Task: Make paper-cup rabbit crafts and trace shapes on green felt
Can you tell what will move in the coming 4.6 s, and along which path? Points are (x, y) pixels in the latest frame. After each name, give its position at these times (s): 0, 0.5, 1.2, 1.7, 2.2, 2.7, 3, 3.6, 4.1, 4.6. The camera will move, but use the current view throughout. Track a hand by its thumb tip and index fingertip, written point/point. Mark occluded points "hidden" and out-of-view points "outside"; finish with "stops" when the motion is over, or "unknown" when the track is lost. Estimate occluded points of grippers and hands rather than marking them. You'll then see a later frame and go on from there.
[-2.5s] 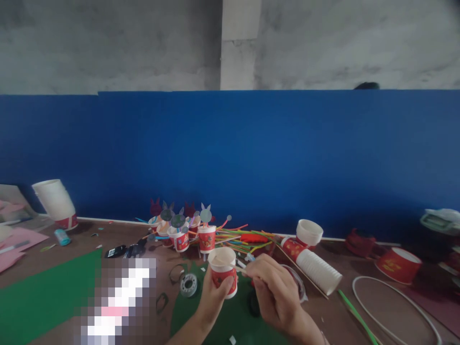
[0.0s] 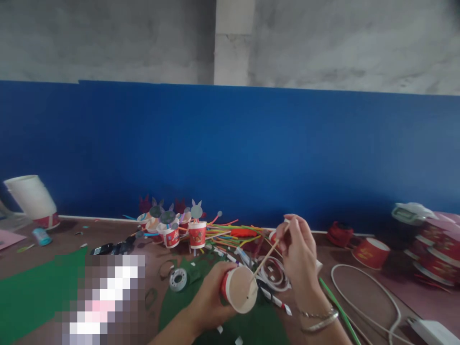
red and white paper cup: (239, 288) (240, 293) (241, 296) (241, 296) (240, 299) (229, 267) (223, 262) (214, 253) (222, 259) (224, 262)
wooden skewer: (269, 253) (255, 267) (252, 270) (251, 270) (245, 279) (238, 293) (233, 305) (254, 279) (243, 251) (257, 260)
left hand: (241, 309)/(238, 269) (237, 308)/(241, 272) (235, 315)/(242, 274) (233, 317)/(241, 276) (232, 319)/(240, 278) (236, 289)/(225, 253) (231, 274)/(223, 254) (216, 256)/(214, 248) (225, 265)/(222, 250) (226, 271)/(224, 253)
right hand: (291, 220)/(284, 220) (266, 230)/(258, 230) (257, 235)/(249, 235) (254, 237)/(246, 238) (243, 242)/(238, 247) (240, 234)/(239, 238) (234, 243)/(233, 250) (230, 258)/(228, 271) (229, 260)/(233, 246) (234, 264)/(237, 254)

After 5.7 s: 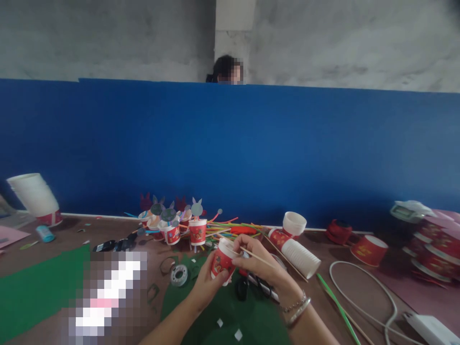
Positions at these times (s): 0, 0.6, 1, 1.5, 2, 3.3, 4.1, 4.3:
wooden skewer: (258, 258) (256, 257) (256, 257) (251, 255) (256, 252) (241, 254) (247, 247) (250, 252)
left hand: (227, 270)/(224, 251) (226, 271)/(223, 252) (225, 270)/(223, 251) (230, 272)/(225, 251) (232, 278)/(222, 250) (231, 281)/(225, 251) (218, 272)/(220, 249) (217, 266)/(212, 245)
right hand: (233, 262)/(239, 252) (233, 262)/(238, 253) (232, 261)/(237, 251) (232, 261)/(234, 252) (237, 245)/(239, 237) (236, 253)/(233, 249) (232, 248)/(236, 244) (232, 250)/(235, 245)

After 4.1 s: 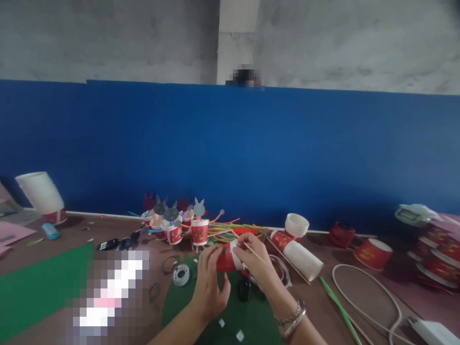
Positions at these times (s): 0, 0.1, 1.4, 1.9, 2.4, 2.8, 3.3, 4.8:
red and white paper cup: (229, 257) (225, 256) (220, 254) (220, 254) (224, 256) (221, 253) (218, 254) (216, 251)
wooden skewer: (249, 248) (253, 253) (247, 265) (248, 263) (249, 262) (251, 259) (244, 266) (243, 263)
left hand: (220, 272)/(222, 249) (219, 267)/(215, 245) (220, 257)/(215, 246) (220, 257)/(214, 246) (226, 261)/(219, 250) (218, 253)/(212, 243) (225, 258)/(208, 246) (222, 255)/(205, 244)
right hand: (235, 249)/(239, 244) (234, 251)/(238, 245) (233, 257)/(231, 250) (233, 255)/(233, 249) (238, 262)/(236, 247) (236, 253)/(235, 247) (229, 255)/(231, 251) (226, 254)/(230, 249)

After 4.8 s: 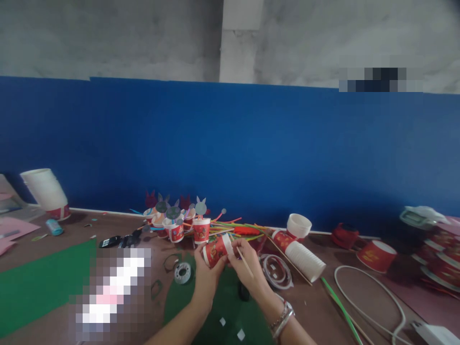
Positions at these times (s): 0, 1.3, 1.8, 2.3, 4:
red and white paper cup: (218, 250) (220, 250) (222, 247) (215, 255) (208, 257)
wooden skewer: (245, 263) (244, 253) (249, 249) (245, 245) (228, 273)
left hand: (224, 254)/(207, 243) (227, 254)/(214, 246) (227, 255)/(215, 243) (225, 258)/(211, 242) (205, 243)/(206, 250)
right hand: (228, 253)/(232, 248) (234, 256)/(229, 246) (231, 245)/(234, 246) (236, 237)/(237, 237) (221, 266)/(217, 271)

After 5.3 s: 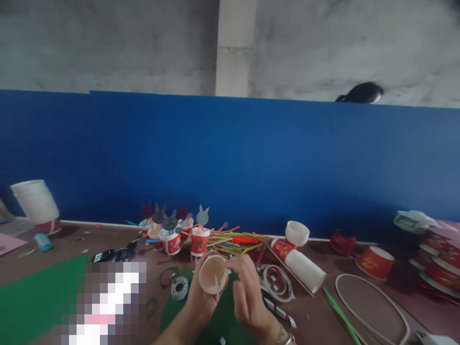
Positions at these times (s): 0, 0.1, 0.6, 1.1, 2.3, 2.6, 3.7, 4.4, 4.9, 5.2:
red and white paper cup: (213, 273) (213, 274) (211, 282) (230, 283) (223, 270) (223, 271) (221, 274) stops
wooden skewer: (216, 283) (212, 291) (248, 253) (270, 276) (272, 287) (257, 268) (251, 265) (258, 298) (250, 285) (250, 283)
left hand: (210, 258)/(211, 254) (212, 256)/(217, 257) (213, 258)/(226, 274) (235, 292)/(228, 259) (226, 279)/(217, 255) (225, 281)/(217, 258) (219, 275)/(222, 260) (224, 283)/(224, 263) (221, 285)/(226, 264) (218, 280)/(223, 260)
right hand: (231, 277)/(223, 264) (246, 258)/(236, 249) (263, 252)/(256, 255) (238, 259)/(230, 258) (236, 261)/(237, 262) (230, 274)/(232, 264) (228, 273)/(226, 278) (233, 275)/(229, 278) stops

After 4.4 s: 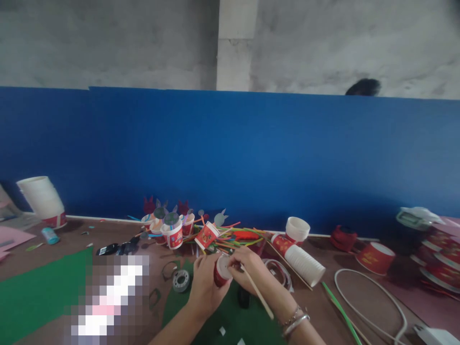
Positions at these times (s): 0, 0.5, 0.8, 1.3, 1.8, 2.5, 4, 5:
wooden skewer: (257, 291) (250, 278) (250, 276) (251, 306) (247, 261) (278, 264) (265, 253) (258, 256)
left hand: (224, 276)/(224, 257) (221, 278)/(226, 258) (219, 274)/(223, 254) (220, 278)/(224, 257) (219, 276)/(225, 257) (225, 276)/(224, 259) (225, 289)/(228, 264) (226, 290)/(229, 266)
right hand: (233, 268)/(229, 272) (234, 269)/(229, 273) (233, 268)/(228, 272) (233, 271)/(227, 275) (231, 273)/(230, 278) (238, 242)/(239, 248) (232, 242)/(230, 256) (226, 251)/(226, 264)

